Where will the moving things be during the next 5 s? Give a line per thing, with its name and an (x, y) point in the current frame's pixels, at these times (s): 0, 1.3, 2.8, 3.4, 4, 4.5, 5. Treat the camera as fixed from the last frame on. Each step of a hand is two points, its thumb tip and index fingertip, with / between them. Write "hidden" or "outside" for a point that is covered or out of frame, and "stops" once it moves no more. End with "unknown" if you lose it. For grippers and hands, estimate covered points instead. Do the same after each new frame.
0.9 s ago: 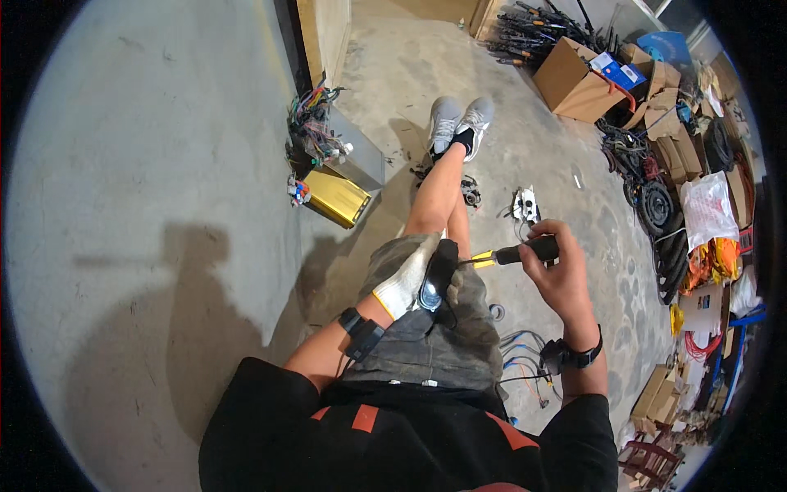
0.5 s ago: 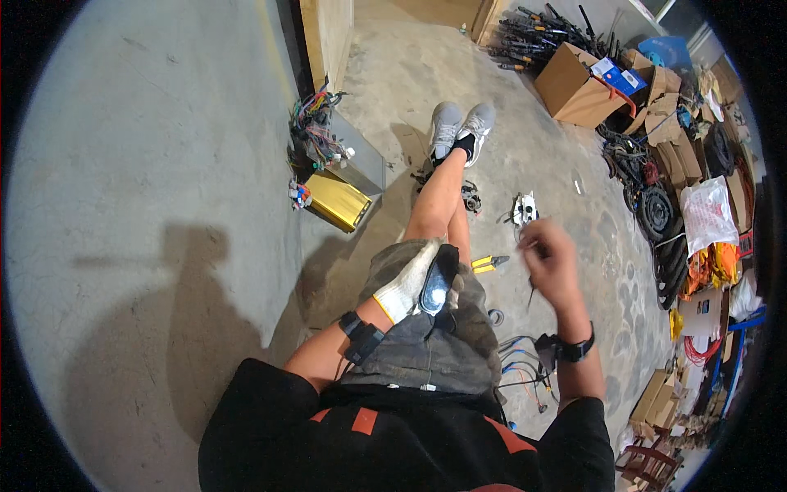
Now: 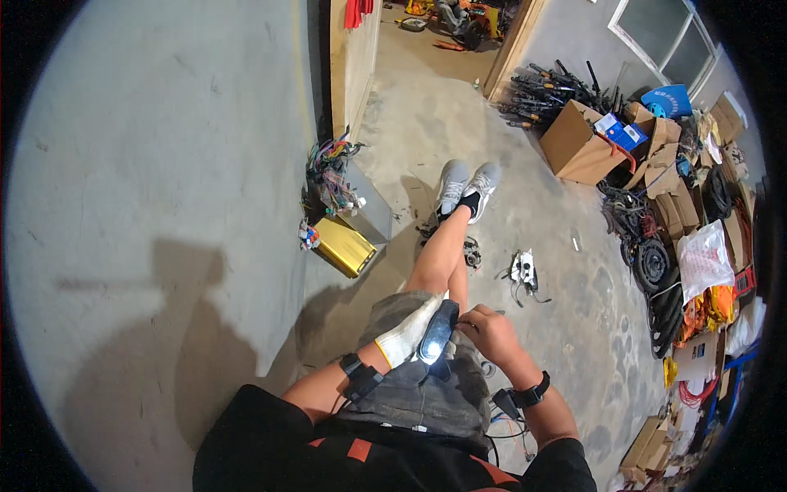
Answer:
black and red screwdriver: hidden hidden hidden (512, 310) (503, 312) (495, 319) (499, 311)
left hand: (440, 298)/(447, 312) (442, 298)/(452, 313) (445, 302)/(460, 311) (435, 289)/(457, 310) (425, 287)/(449, 305) (427, 285)/(453, 309) (438, 290)/(456, 318)
right hand: (460, 329)/(463, 322) (464, 330)/(466, 327) (468, 335)/(469, 329) (508, 308)/(519, 288) (523, 308)/(534, 291) (500, 328)/(514, 295) (506, 319)/(518, 294)

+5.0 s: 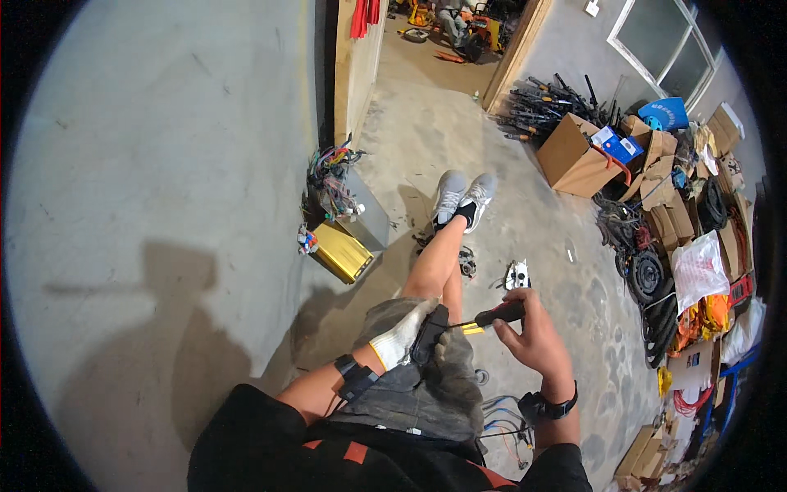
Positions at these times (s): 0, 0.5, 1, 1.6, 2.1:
right hand: (498, 324)/(510, 300) (502, 312)/(513, 295) (512, 308)/(523, 297) (504, 318)/(517, 294) (507, 315)/(518, 297)

